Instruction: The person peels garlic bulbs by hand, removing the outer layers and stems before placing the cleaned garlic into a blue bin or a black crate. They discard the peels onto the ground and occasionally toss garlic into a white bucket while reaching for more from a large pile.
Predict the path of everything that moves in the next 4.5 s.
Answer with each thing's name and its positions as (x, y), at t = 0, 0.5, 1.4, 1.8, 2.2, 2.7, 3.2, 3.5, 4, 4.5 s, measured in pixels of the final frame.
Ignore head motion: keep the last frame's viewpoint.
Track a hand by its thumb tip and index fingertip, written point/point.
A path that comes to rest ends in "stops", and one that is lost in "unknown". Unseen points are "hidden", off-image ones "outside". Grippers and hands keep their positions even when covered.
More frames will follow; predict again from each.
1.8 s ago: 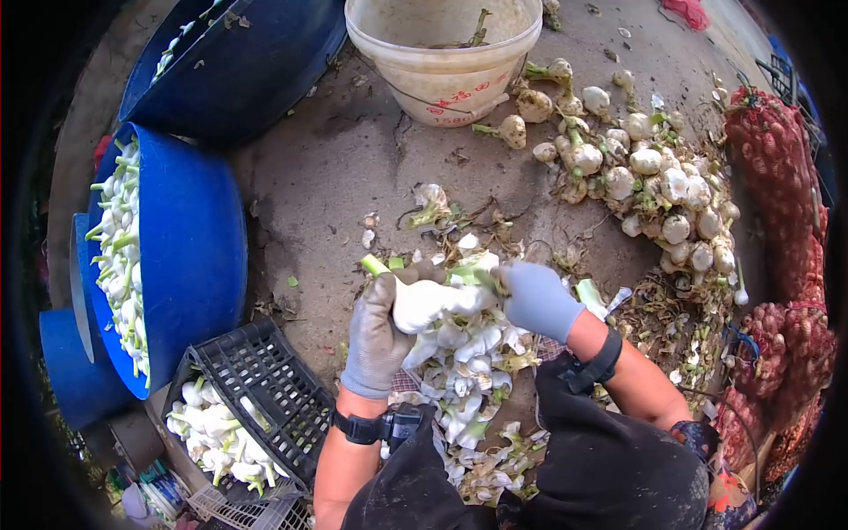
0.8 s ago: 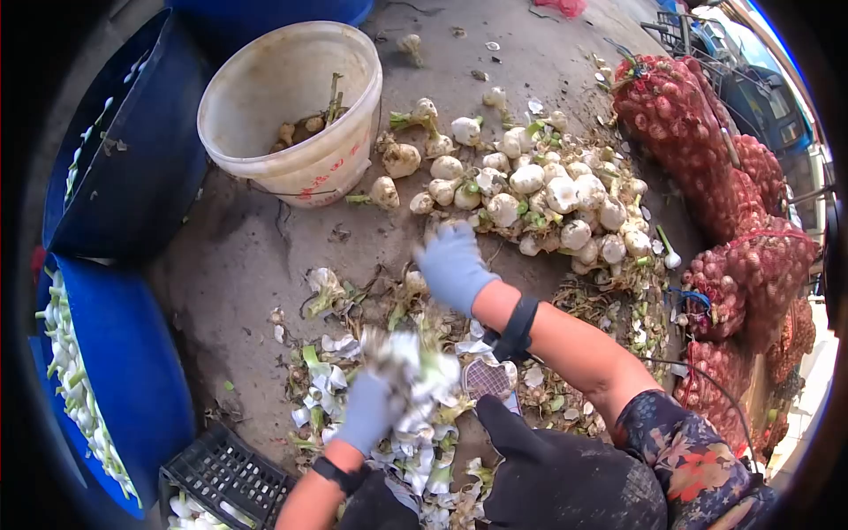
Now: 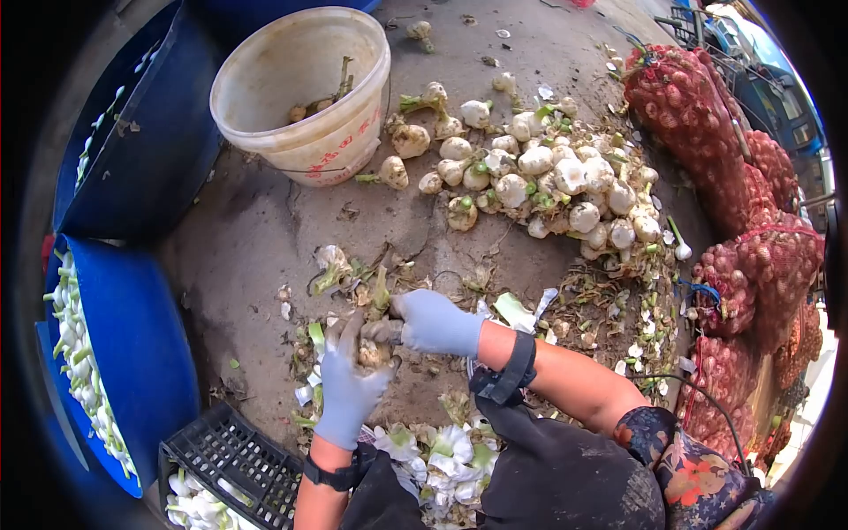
garlic bulb: (375, 351) (349, 341) (358, 350) (268, 351) (314, 351) (296, 317) hidden hidden hidden hidden
garlic bulb: (392, 171) (392, 171) (392, 171) (392, 171) (392, 171) (392, 171) (397, 191) (401, 205) (362, 342) (352, 350)
left hand: (391, 361)/(355, 313) (362, 358)/(333, 308) (344, 341)/(349, 334) (254, 350)/(275, 332) (304, 340)/(309, 322) (278, 325)/(282, 319) (98, 396)/(94, 331) (345, 319)/(322, 289) (392, 357)/(356, 311) (373, 366)/(342, 322)
right hand: (369, 328)/(391, 323) (384, 343)/(385, 324) (400, 334)/(397, 326) (444, 447)/(438, 429) (339, 353)/(344, 342) (337, 342)/(330, 315) (389, 180)/(385, 164) (386, 227)/(397, 215) (371, 322)/(382, 328) (367, 338)/(363, 339)

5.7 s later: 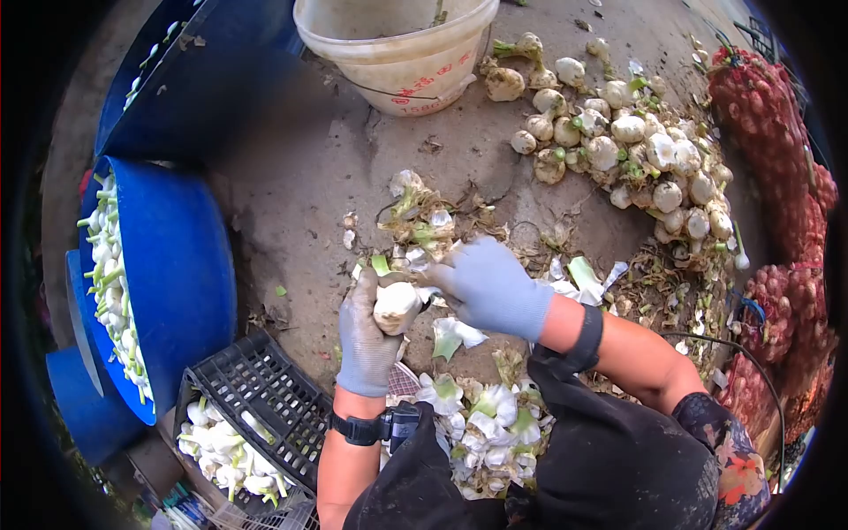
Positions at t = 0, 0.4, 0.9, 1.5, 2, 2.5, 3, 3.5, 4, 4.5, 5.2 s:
garlic bulb: (396, 306) (249, 287) hidden hidden hidden hidden hidden hidden hidden hidden hidden
garlic bulb: (550, 164) (550, 164) (476, 245) (442, 281) (420, 291) (432, 297) (207, 264) hidden hidden hidden hidden
small garlic bulb: (523, 142) (523, 142) (523, 142) (523, 142) (523, 142) (523, 142) (523, 142) (501, 180) (474, 226) (442, 279) (432, 269)
left hand: (363, 276)/(392, 272) (223, 300)/(231, 270) (462, 274)/(451, 223) (438, 281)/(444, 250) (413, 268)/(403, 244) (401, 268)/(426, 258) (175, 294)/(191, 259) (432, 253)/(438, 241) (479, 284)/(469, 248) (458, 295)/(429, 266) (446, 269)/(444, 253)
right hand: (445, 298)/(424, 279) (505, 362)/(479, 350) (499, 228)/(488, 208) (468, 267)/(470, 255) (455, 292)/(452, 295) (506, 299)/(498, 287) (515, 247)/(492, 221) (482, 229)/(465, 196) (465, 262)/(471, 280) (467, 272)/(457, 266) (460, 269)/(447, 238)

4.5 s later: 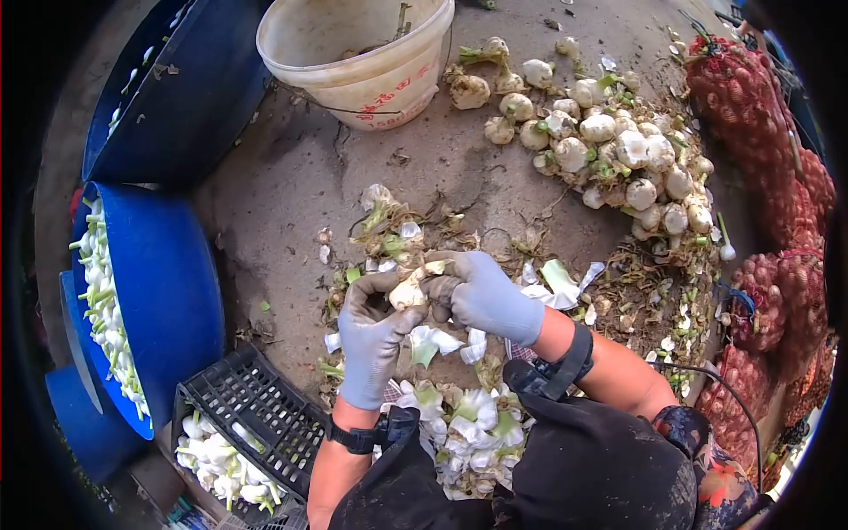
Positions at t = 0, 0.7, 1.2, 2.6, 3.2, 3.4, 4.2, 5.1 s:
small garlic bulb: (408, 291) (399, 283) (414, 282) (410, 292) (412, 302) (212, 186) hidden hidden
garlic bulb: (500, 130) (500, 130) (500, 130) (500, 130) (500, 130) (500, 130) (419, 268) (395, 290)
left hand: (421, 307)/(394, 280) (407, 283)/(409, 266) (403, 283)/(393, 260) (394, 286)/(393, 268) (384, 278)/(394, 269) (190, 206)/(205, 182) (442, 279)/(423, 231) (381, 283)/(368, 258)
right hand: (428, 285)/(420, 278) (424, 281)/(410, 251) (432, 266)/(424, 261) (473, 236)/(471, 231) (427, 312)/(429, 299) (470, 310)/(463, 301) (434, 231)/(424, 238) (418, 296)/(410, 295)

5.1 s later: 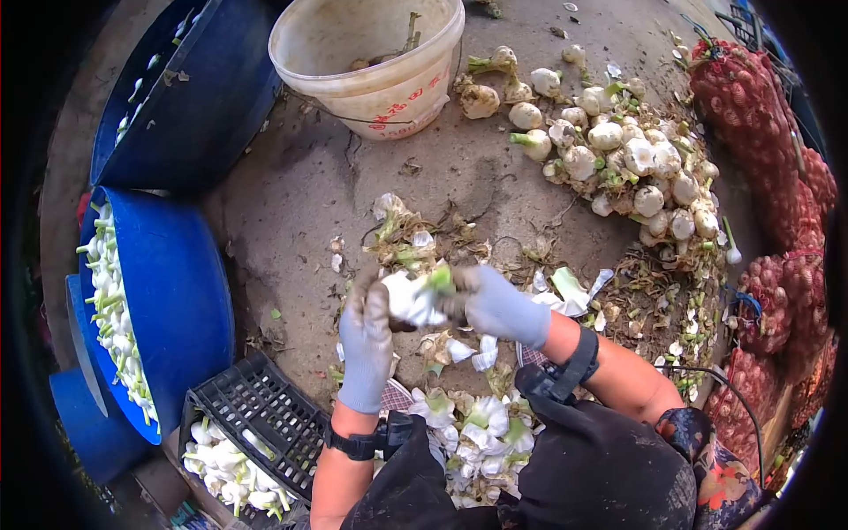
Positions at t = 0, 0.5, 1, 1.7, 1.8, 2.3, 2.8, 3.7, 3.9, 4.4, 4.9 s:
garlic bulb: (408, 298) (405, 312) (161, 64) hidden hidden hidden hidden hidden hidden hidden hidden
large garlic bulb: (480, 101) (480, 101) (480, 101) (410, 255) (426, 277) (410, 309) (391, 306) (329, 298) (269, 299) hidden hidden
garlic bulb: (535, 144) (535, 144) (535, 144) (535, 144) (535, 144) (535, 144) (535, 144) (535, 144) (535, 144) (436, 281) (420, 304)
left hand: (396, 292)/(382, 267) (383, 288)/(398, 275) (147, 153)/(177, 110) (428, 255)/(411, 220) (441, 282)/(417, 228) (433, 334)/(404, 281) (386, 320)/(390, 288) (291, 305)/(312, 286) (237, 311)/(247, 286) (434, 291)/(428, 249) (439, 322)/(419, 273)
right hand: (433, 304)/(424, 303) (479, 297)/(477, 287) (500, 248)/(490, 228) (447, 229)/(436, 217) (443, 229)/(437, 237) (421, 279)/(437, 308) (425, 316)/(424, 304) (497, 442)/(483, 442) (473, 339)/(447, 321) (466, 276)/(453, 253) (439, 287)/(435, 281)

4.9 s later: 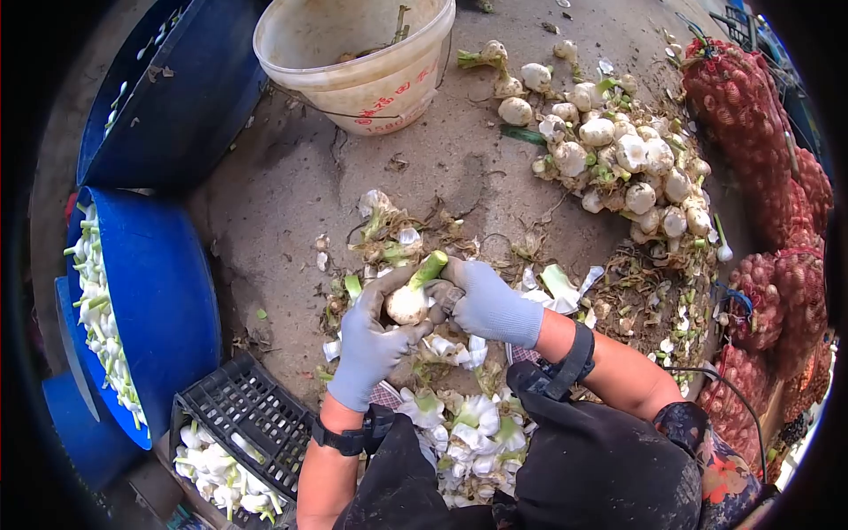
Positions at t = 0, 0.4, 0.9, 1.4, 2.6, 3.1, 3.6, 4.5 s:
garlic bulb: (407, 305) (393, 300) (395, 313) (227, 194) hidden hidden hidden hidden
garlic bulb: outside outside outside outside outside (461, 11) hidden hidden
garlic bulb: (515, 111) (515, 111) (515, 111) (515, 111) (515, 111) (515, 111) (486, 204) (536, 365)
left hand: (427, 322)/(406, 272) (417, 320)/(398, 272) (372, 286)/(393, 277) (162, 193)/(199, 175) (416, 187)/(406, 153) (420, 188)/(405, 162) (377, 204)/(376, 182) (550, 383)/(542, 321)
right hand: (426, 287)/(422, 280) (419, 309)/(411, 296) (456, 299)/(452, 282) (506, 327)/(488, 314) (481, 23)/(481, 10) (474, 44)/(479, 44) (528, 212)/(519, 208) (557, 334)/(555, 347)

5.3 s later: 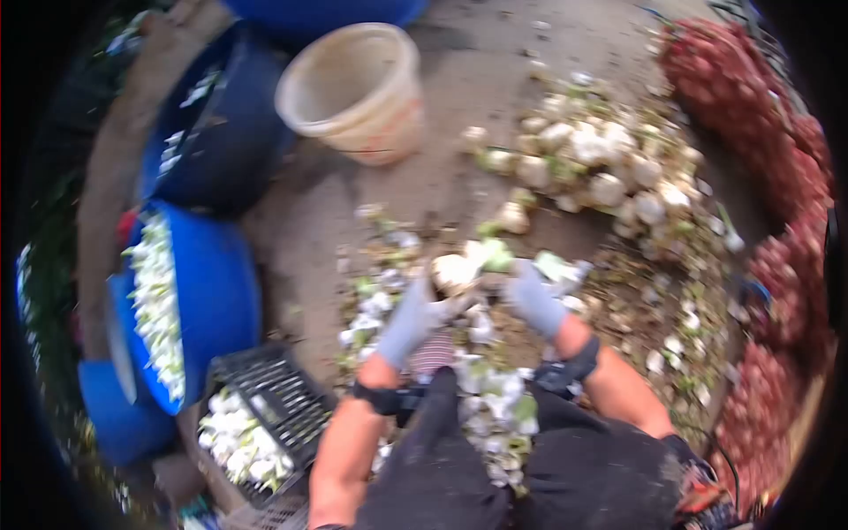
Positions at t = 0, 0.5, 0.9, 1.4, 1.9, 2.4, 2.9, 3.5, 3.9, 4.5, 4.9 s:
garlic bulb: (453, 273) (457, 294) (261, 250) hidden hidden hidden hidden hidden hidden hidden hidden
garlic bulb: (513, 276) (513, 276) (513, 276) (477, 296) (471, 308) (462, 293) (468, 313) (397, 269) (216, 275) hidden hidden
garlic bulb: (474, 253) (474, 253) (474, 253) (474, 253) (474, 253) (474, 253) (474, 253) (474, 253) (474, 253) (474, 253) (518, 333)
bunch of garlic peels: hidden hidden hidden hidden hidden hidden hidden (445, 295) (445, 295) (500, 386) (482, 363)
left hand: (472, 286)/(451, 243) (454, 292)/(458, 275) (242, 265)/(259, 244) (489, 291)/(484, 277) (494, 319)/(484, 282) (478, 296)/(471, 261) (466, 299)/(473, 295) (369, 269)/(383, 261) (211, 311)/(231, 271) (512, 374)/(520, 363) (474, 330)/(475, 319)
right hand: (485, 278)/(477, 275) (517, 283)/(514, 279) (516, 367)/(512, 357) (494, 306)/(476, 262) (487, 292)/(489, 299) (489, 294)/(480, 281) (511, 298)/(509, 286) (484, 331)/(478, 284) (483, 307)/(464, 269) (533, 294)/(519, 269) (524, 350)/(514, 346)

